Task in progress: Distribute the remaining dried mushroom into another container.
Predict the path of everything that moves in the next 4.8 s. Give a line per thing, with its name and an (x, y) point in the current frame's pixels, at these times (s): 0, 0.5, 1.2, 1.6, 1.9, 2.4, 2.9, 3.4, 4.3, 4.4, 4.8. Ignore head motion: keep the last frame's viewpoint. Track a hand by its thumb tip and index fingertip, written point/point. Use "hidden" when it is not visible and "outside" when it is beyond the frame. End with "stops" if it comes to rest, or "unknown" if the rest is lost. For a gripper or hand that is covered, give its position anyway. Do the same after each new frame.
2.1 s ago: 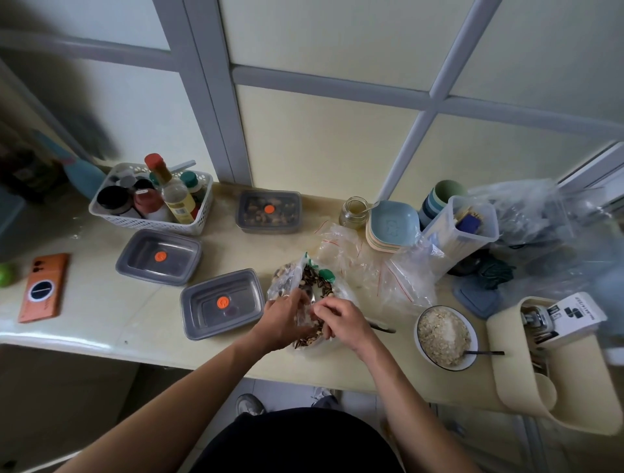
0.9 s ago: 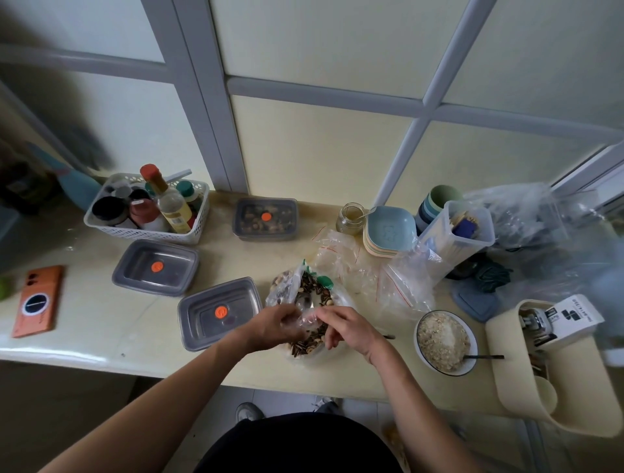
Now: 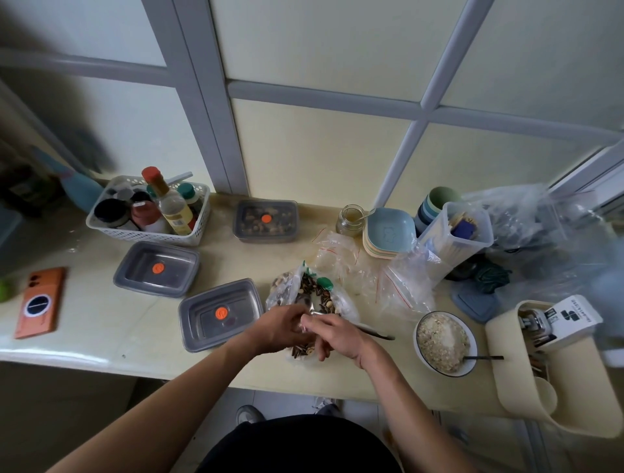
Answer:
small clear zip bag: (303, 324) (303, 326) (301, 331) (292, 326) (286, 311) (293, 298) (279, 308) (301, 310) (315, 302) (314, 303) (315, 297)
long metal spoon: (358, 326) (358, 326) (358, 326) (351, 311) (357, 291) (346, 272) (342, 281) (376, 280) (427, 210) (446, 193) (417, 213)
left hand: (312, 335)/(306, 324) (314, 341)/(305, 326) (306, 345)/(301, 338) (297, 333)/(295, 323) (286, 315)/(285, 324) (307, 296)/(305, 296) (279, 310)/(274, 314) (304, 318)/(296, 306) (323, 314)/(313, 300) (323, 316)/(315, 296) (325, 308)/(316, 293)
right hand: (302, 317)/(299, 332) (301, 319)/(296, 327) (344, 324)/(338, 333) (372, 317)/(368, 318) (366, 296)/(356, 300) (347, 287)/(340, 288) (355, 290)/(344, 291) (384, 287)/(370, 292) (365, 277)/(359, 282) (360, 276)/(355, 281) (363, 276)/(356, 275)

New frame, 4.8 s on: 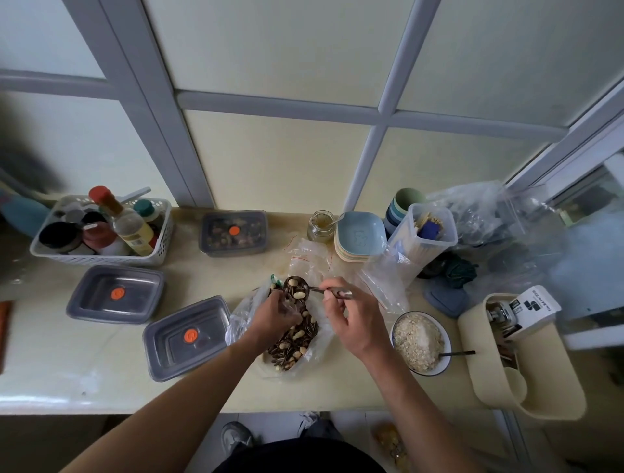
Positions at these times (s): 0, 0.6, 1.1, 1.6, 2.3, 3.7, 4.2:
small clear zip bag: (289, 309) (288, 314) (283, 309) (290, 309) (291, 304) (284, 322) (277, 326)
long metal spoon: (318, 290) (311, 303) (305, 298) (307, 302) (304, 311) (324, 304) (332, 318)
left hand: (300, 320)/(289, 305) (307, 316)/(294, 309) (296, 312)/(285, 297) (302, 313)/(290, 298) (300, 305)/(288, 292) (303, 321)/(294, 316) (287, 332)/(284, 330)
right hand: (332, 288)/(325, 287) (319, 302)/(311, 299) (318, 301)/(310, 294) (315, 301)/(309, 295) (312, 324)/(305, 310) (346, 297)/(335, 302) (353, 295)/(343, 308)

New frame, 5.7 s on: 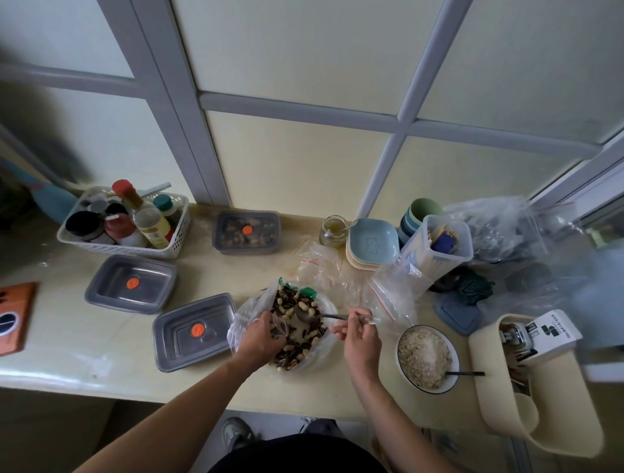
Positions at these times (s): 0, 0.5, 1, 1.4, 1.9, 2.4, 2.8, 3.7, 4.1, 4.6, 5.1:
small clear zip bag: (278, 330) (283, 324) (297, 308) (294, 304) (290, 307) (286, 310) (279, 325) (271, 326) (274, 325) (284, 311) (288, 310)
long metal spoon: (331, 316) (331, 321) (301, 323) (292, 319) (281, 327) (279, 331) (302, 324) (303, 319) (322, 328) (304, 328) (272, 337)
left hand: (283, 336)/(276, 324) (291, 330)/(284, 322) (309, 314)/(296, 310) (306, 310)/(297, 302) (301, 314)/(293, 305) (298, 316)/(291, 306) (283, 332)/(282, 323) (277, 330)/(275, 321) (280, 330)/(277, 322) (295, 319)/(291, 309) (299, 318)/(296, 308)
right hand: (354, 314)/(345, 316) (358, 311)/(349, 316) (322, 322)/(317, 314) (321, 320)/(316, 312) (315, 325)/(311, 318) (311, 334)/(306, 327) (331, 306)/(331, 313) (332, 312)/(320, 316) (358, 323)/(346, 323) (351, 310)/(338, 310) (306, 331)/(302, 321)

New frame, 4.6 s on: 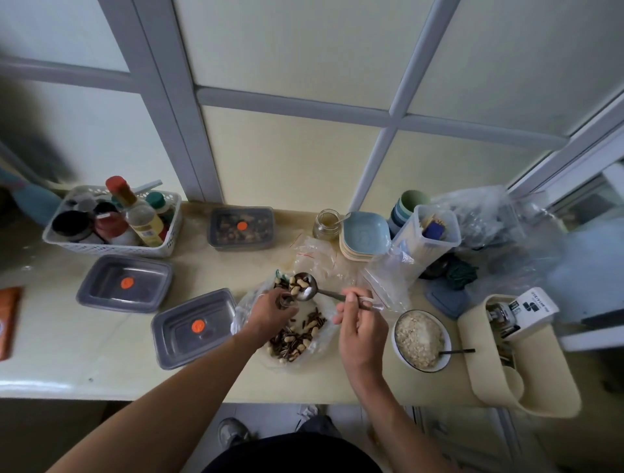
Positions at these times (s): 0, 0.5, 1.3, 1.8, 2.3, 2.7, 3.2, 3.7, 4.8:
small clear zip bag: (286, 302) (289, 300) (285, 298) (281, 303) (285, 310) (290, 310) (292, 309) (293, 307) (299, 309)
long metal spoon: (335, 295) (307, 304) (305, 294) (345, 305) (357, 304) stops
left hand: (296, 309)/(292, 300) (300, 308)/(297, 298) (297, 307)/(290, 295) (294, 310)/(289, 297) (297, 320)/(293, 305) (301, 318)/(297, 304) (299, 313)/(293, 312) (296, 310)/(289, 310) (291, 309)/(295, 312)
right hand: (355, 294)/(342, 294) (314, 315)/(309, 307) (324, 308)/(315, 302) (372, 306)/(357, 309) (331, 329)/(326, 343) (297, 310)/(300, 311) (302, 310)/(305, 315) (300, 309)/(304, 312) (309, 306)/(305, 309)

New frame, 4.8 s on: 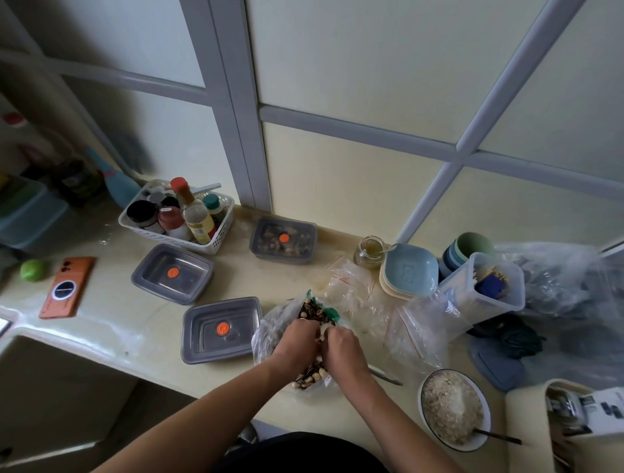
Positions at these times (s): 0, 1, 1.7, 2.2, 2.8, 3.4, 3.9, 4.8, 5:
small clear zip bag: (321, 336) (320, 343) (313, 338) (291, 346) (286, 347) (289, 351) (302, 341) (305, 337) (302, 335)
long metal spoon: (376, 373) (376, 373) (376, 373) (376, 373) (304, 370) (329, 377) (325, 388) (288, 414) (312, 384)
left hand: (313, 334)/(316, 339) (309, 344)/(315, 341) (320, 354)/(316, 339) (299, 362)/(299, 353) (288, 360)/(287, 343) (292, 365)/(293, 350) (313, 353)/(307, 350) (313, 349)/(308, 340) (311, 348)/(308, 334)
right hand: (331, 337)/(328, 338) (319, 350)/(328, 349) (322, 332)/(316, 341) (360, 376)/(364, 371) (316, 357)/(313, 348) (368, 361)/(353, 360) (359, 350)/(349, 346) (327, 366)/(323, 354) (357, 353)/(348, 345)

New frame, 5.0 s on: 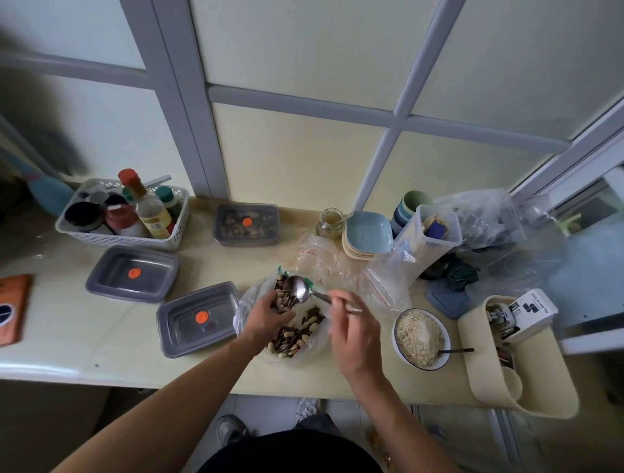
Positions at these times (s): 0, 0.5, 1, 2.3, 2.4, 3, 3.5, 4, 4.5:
long metal spoon: (323, 297) (325, 317) (360, 318) stops
left hand: (294, 314)/(289, 303) (293, 320)/(286, 306) (295, 319)/(292, 311) (297, 307)/(293, 309) (295, 305)/(294, 308) (293, 301)/(293, 307) (301, 326)/(296, 310) (300, 316)/(300, 302) (301, 317)/(299, 301)
right hand: (341, 298)/(331, 294) (346, 325)/(337, 330) (293, 316)/(284, 306) (302, 300)/(299, 305) (303, 299)/(302, 304) (299, 311)/(301, 306) (299, 314)/(300, 312) (302, 298)/(302, 301) (304, 308)/(306, 307)

